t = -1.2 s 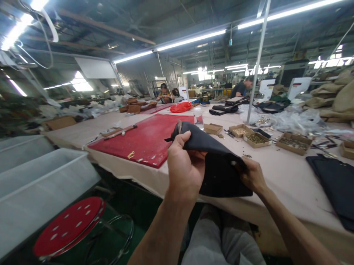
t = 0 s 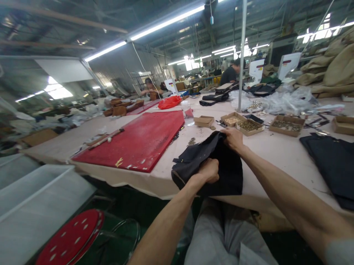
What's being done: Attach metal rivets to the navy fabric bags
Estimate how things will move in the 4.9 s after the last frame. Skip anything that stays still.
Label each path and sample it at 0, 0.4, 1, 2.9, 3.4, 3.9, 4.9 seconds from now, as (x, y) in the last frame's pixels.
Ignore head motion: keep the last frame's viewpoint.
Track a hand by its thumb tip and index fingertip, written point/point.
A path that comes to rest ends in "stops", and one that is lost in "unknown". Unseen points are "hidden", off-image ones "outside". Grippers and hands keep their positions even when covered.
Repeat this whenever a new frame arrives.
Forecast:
navy fabric bag with beige panel: (209, 166) (204, 167) (200, 170) (198, 170) (198, 172) stops
right hand: (226, 136)/(222, 134) (229, 152)/(230, 145) (231, 182)/(227, 178) (230, 177)/(228, 176) (243, 147)/(242, 147) (239, 155)/(240, 155) (227, 179)/(226, 180)

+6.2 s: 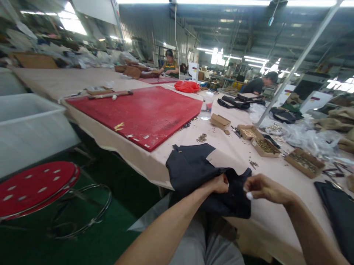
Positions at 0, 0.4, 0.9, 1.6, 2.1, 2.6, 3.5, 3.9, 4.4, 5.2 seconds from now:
navy fabric bag with beige panel: (206, 179) (207, 180) (206, 179) (206, 177) (210, 179) (211, 178) (212, 179) (212, 180) (212, 180) (214, 180)
small metal buckle: hidden hidden (199, 138) (241, 150) (234, 184) (235, 184) (235, 184) (233, 183) (232, 180) (235, 190)
left hand: (226, 193)/(227, 187) (225, 193)/(224, 186) (228, 180)/(230, 179) (229, 189)/(229, 185) (236, 188)/(233, 184) (237, 185)/(233, 185) (235, 186)/(232, 185) (235, 183)/(230, 186) (233, 180)/(228, 183) (236, 189)/(230, 189)
right hand: (248, 195)/(247, 192) (212, 144)/(213, 144) (204, 143)/(201, 142) (239, 154)/(239, 151) (238, 188)/(234, 186) (240, 188)/(236, 186) (239, 186)/(236, 182) (236, 190)/(234, 182) (234, 194)/(231, 188) (240, 195)/(235, 189)

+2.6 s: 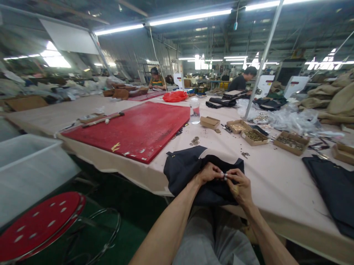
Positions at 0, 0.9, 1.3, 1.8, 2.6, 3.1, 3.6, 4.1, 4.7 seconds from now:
small metal buckle: (225, 175) (226, 175) (224, 175) (222, 173) (226, 180) (225, 183) hidden hidden hidden
left hand: (226, 175)/(224, 177) (225, 177)/(224, 177) (225, 174)/(222, 178) (222, 172)/(220, 176) (225, 180)/(222, 181) (226, 182)/(224, 182) (224, 182)/(222, 184) (225, 184)/(224, 184) (226, 184)/(225, 182)
right hand: (228, 178)/(225, 177) (229, 177)/(227, 174) (227, 180)/(225, 174) (226, 184)/(223, 180) (230, 183)/(226, 180) (229, 186)/(228, 185) (231, 187)/(229, 185) (236, 192)/(233, 190) (232, 188)/(234, 186)

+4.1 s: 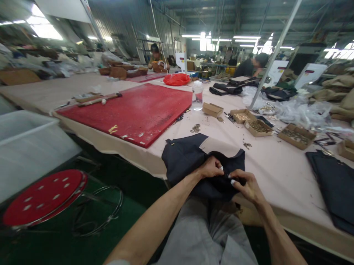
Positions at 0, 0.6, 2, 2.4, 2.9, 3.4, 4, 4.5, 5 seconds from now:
left hand: (223, 174)/(222, 173) (224, 174)/(224, 172) (224, 175)/(223, 174) (224, 175)/(224, 173) (228, 174)/(225, 169) (219, 167)/(217, 164) (217, 172)/(217, 170) unknown
right hand: (233, 182)/(231, 180) (230, 178)/(232, 176) (229, 181)/(225, 177) (228, 174)/(227, 176) (226, 172)/(227, 170) (223, 173)/(221, 170) (223, 175)/(222, 173) unknown

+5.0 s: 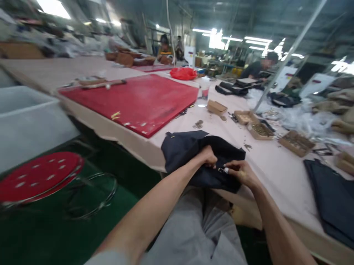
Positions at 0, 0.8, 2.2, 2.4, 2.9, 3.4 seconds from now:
navy fabric bag with beige panel: (202, 160) (200, 155) (203, 158) (202, 158) (204, 159) (210, 155)
left hand: (220, 163)/(216, 164) (214, 163)/(214, 161) (215, 165)/(216, 164) (216, 165)/(216, 164) (214, 164)/(215, 164) (204, 154)/(208, 145)
right hand: (228, 168)/(226, 165) (251, 147)/(252, 147) (222, 165)/(219, 166) (221, 165)/(220, 166) (220, 165)/(221, 163) (218, 166)/(222, 165)

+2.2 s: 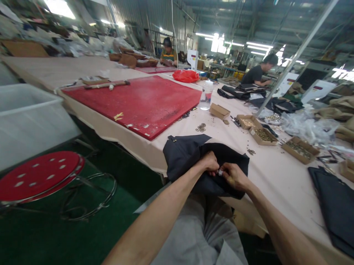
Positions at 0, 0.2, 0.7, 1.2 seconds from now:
navy fabric bag with beige panel: (205, 165) (204, 165) (206, 167) (212, 163)
left hand: (218, 173)/(219, 172) (218, 173)/(218, 172) (216, 172)/(217, 171) (208, 162)/(212, 153)

